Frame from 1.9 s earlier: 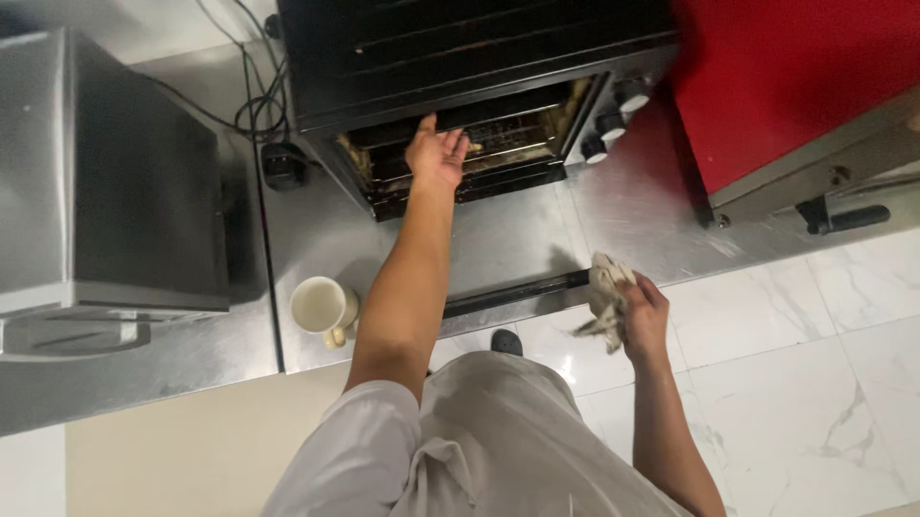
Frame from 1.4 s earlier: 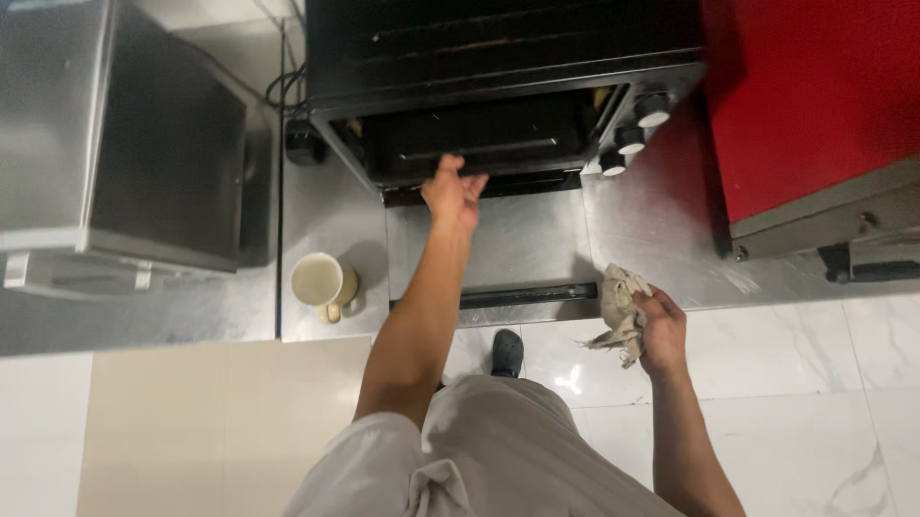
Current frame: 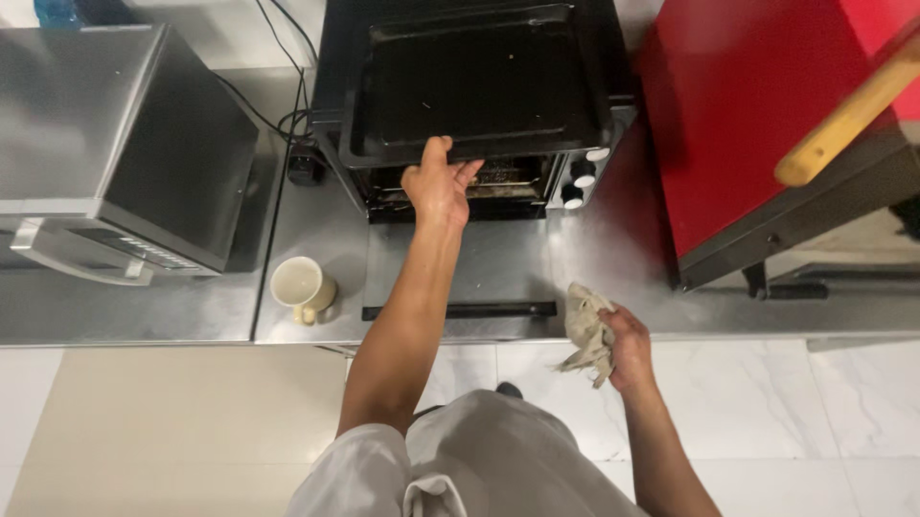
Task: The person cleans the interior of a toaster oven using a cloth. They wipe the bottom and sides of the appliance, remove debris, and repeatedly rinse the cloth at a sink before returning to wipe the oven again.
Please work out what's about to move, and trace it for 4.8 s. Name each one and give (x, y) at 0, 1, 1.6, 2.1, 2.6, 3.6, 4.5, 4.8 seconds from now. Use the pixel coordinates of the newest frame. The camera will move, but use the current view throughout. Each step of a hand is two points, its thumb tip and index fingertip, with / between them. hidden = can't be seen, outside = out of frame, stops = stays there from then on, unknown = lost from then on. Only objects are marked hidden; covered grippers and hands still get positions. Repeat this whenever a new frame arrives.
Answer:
black baking tray: (476, 83) (450, 60) stops
wire oven rack: (489, 182) (489, 182) (459, 186) (459, 196) (458, 214) (436, 229) (458, 34) (484, 90)
beige cleaning cloth: (588, 333) (559, 294) (544, 291) (553, 302) (573, 332) (578, 394) (611, 337) (590, 342)
left hand: (443, 137)/(450, 144) (442, 81)/(453, 105) (446, 191)/(451, 187) (444, 217)/(443, 210) (444, 248)/(444, 240) (386, 350)/(392, 320) (436, 75)/(438, 65) (435, 77)/(445, 85)
right hand: (605, 312)/(594, 302) (570, 274)/(563, 266) (554, 273)/(546, 267) (567, 283)/(558, 276) (585, 312)/(574, 303) (597, 366)/(583, 360) (633, 316)/(618, 306) (614, 322)/(601, 311)

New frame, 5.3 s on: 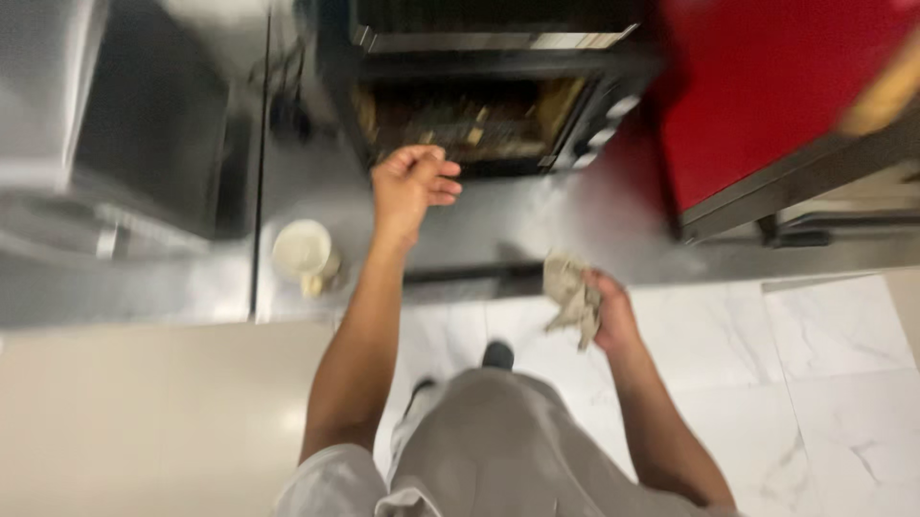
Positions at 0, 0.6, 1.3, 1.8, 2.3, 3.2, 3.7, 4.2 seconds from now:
beige cleaning cloth: (571, 296) (421, 229) (396, 182) (408, 161) (506, 130) (478, 134) (490, 128) (405, 148)
clump of food crumbs: (460, 132) (460, 132) (460, 132) (460, 132) (460, 132) (445, 150) (441, 152) (397, 160)
left hand: (431, 165)/(436, 167) (390, 268)/(371, 257) (378, 273)/(377, 270) stops
right hand: (585, 279)/(571, 276) (444, 243)/(429, 226) (417, 187)/(403, 169) (419, 178)/(409, 155) (509, 85)/(513, 76) (435, 127)/(431, 113) (446, 116)/(452, 108) (406, 140)/(413, 123)

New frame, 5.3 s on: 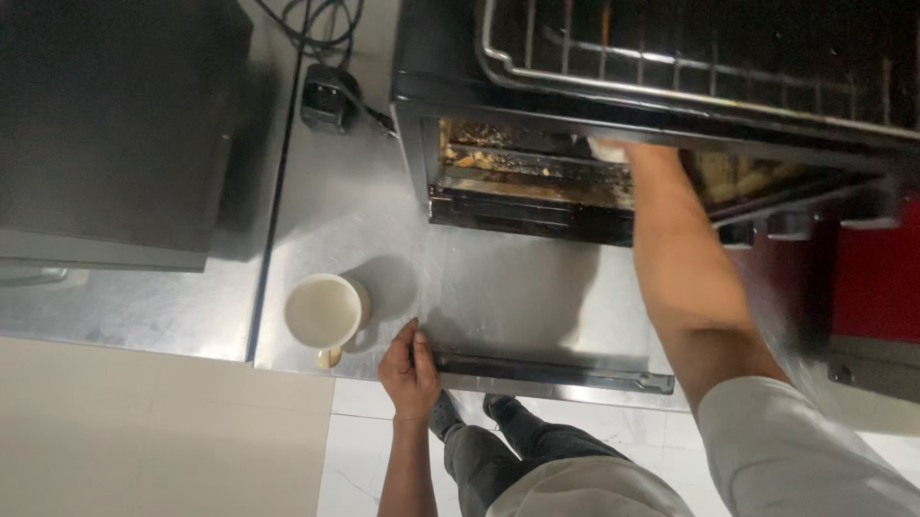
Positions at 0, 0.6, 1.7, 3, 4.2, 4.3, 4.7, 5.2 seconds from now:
beige cleaning cloth: (607, 148) (525, 137) (524, 139) (473, 158) (480, 163) (473, 162) (511, 142) (486, 159)
clump of food crumbs: (471, 148) (471, 148) (463, 150) (458, 170) (457, 176) (455, 176) (452, 180) (453, 187)
right hand: (528, 108)/(550, 88) (528, 77)/(545, 62) (474, 135)/(473, 129) (465, 148)/(453, 135) (458, 127)/(469, 133) (462, 139)/(465, 132) (471, 172)/(461, 162) (471, 183)/(473, 172)

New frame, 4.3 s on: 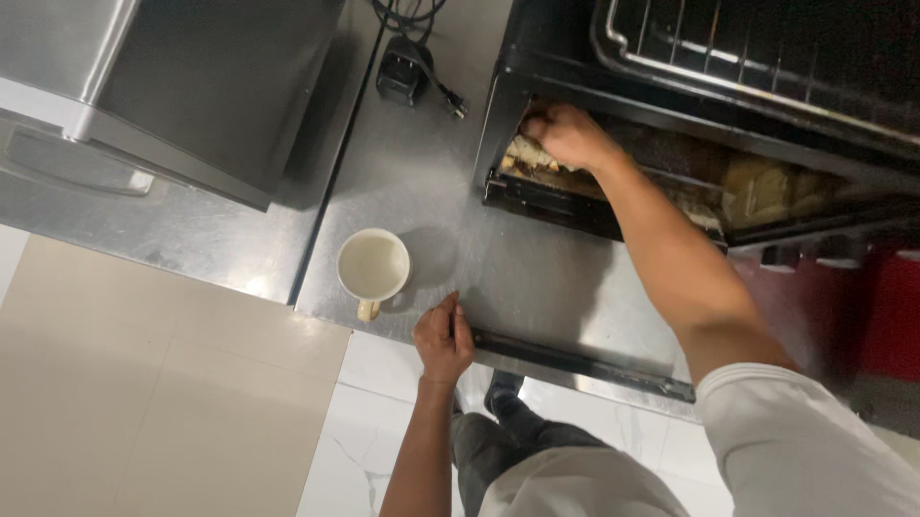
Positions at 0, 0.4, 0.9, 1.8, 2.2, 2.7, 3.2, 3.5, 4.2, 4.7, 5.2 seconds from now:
beige cleaning cloth: (533, 152) (575, 138) (549, 150) (538, 170) (564, 228) (662, 264) (648, 243) (618, 245) (497, 255) (441, 258) (428, 300)
clump of food crumbs: (515, 162) (512, 165) (513, 171) hidden hidden (549, 278) (549, 278) (549, 278) (483, 267) (479, 306) (474, 351)
left hand: (458, 309)/(457, 295) (458, 309)/(457, 295) (458, 310)/(459, 296) (458, 308)/(458, 295) (458, 309)/(458, 297) (492, 290)/(473, 245) (521, 315)/(510, 272) (457, 259)/(460, 242) (446, 236)/(476, 219) (435, 252)/(464, 234) (412, 286)/(440, 271)
right hand: (528, 127)/(530, 123) (530, 161)/(522, 150) (530, 170)/(533, 160) (507, 184)/(512, 184) (522, 250)/(528, 249) (680, 231)/(675, 217) (642, 251)/(665, 218) (621, 257)/(627, 224) (503, 265)/(514, 237) (446, 269)/(449, 243) (429, 312)/(431, 281)

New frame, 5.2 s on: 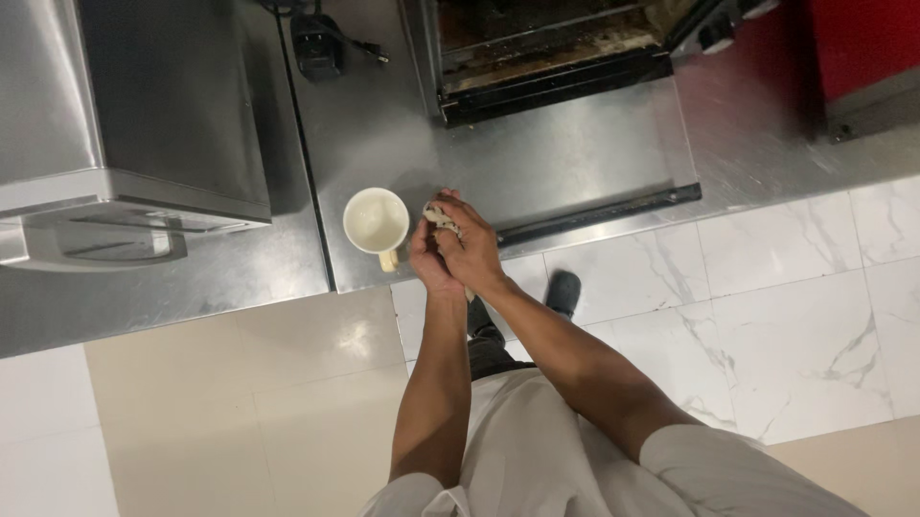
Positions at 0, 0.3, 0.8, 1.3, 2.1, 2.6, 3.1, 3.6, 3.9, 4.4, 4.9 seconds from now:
beige cleaning cloth: (440, 221) (518, 242) outside outside outside outside outside outside outside outside outside
clump of food crumbs: (497, 237) (506, 259) outside outside outside outside outside outside hidden hidden hidden
left hand: (423, 222)/(438, 199) (490, 232)/(510, 199) outside outside outside outside outside outside outside outside outside
right hand: (446, 231)/(434, 205) (532, 250)/(519, 215) outside outside outside outside outside outside outside outside outside

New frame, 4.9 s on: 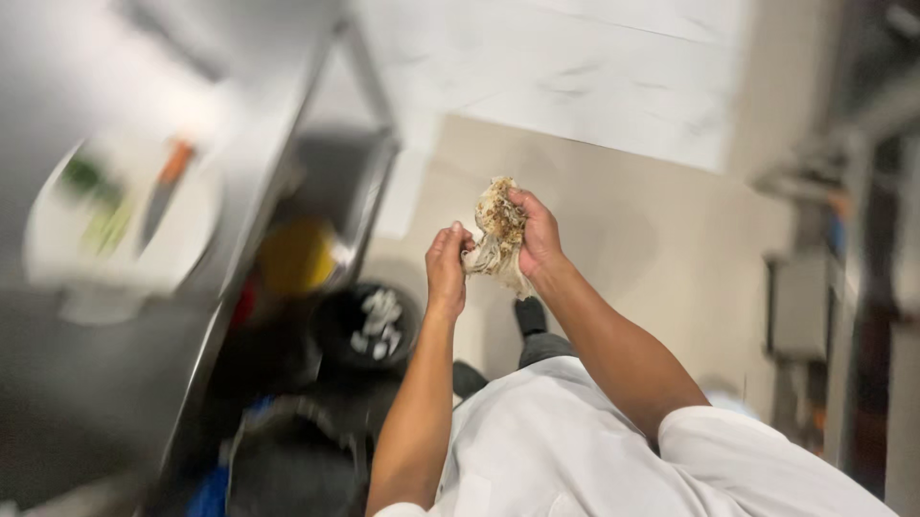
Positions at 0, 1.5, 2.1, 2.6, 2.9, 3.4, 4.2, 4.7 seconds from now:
beige cleaning cloth: (497, 233) outside outside outside outside outside outside outside
left hand: (457, 227)/(468, 236) outside outside outside outside outside outside outside
right hand: (516, 191)/(506, 190) outside outside outside outside outside outside outside

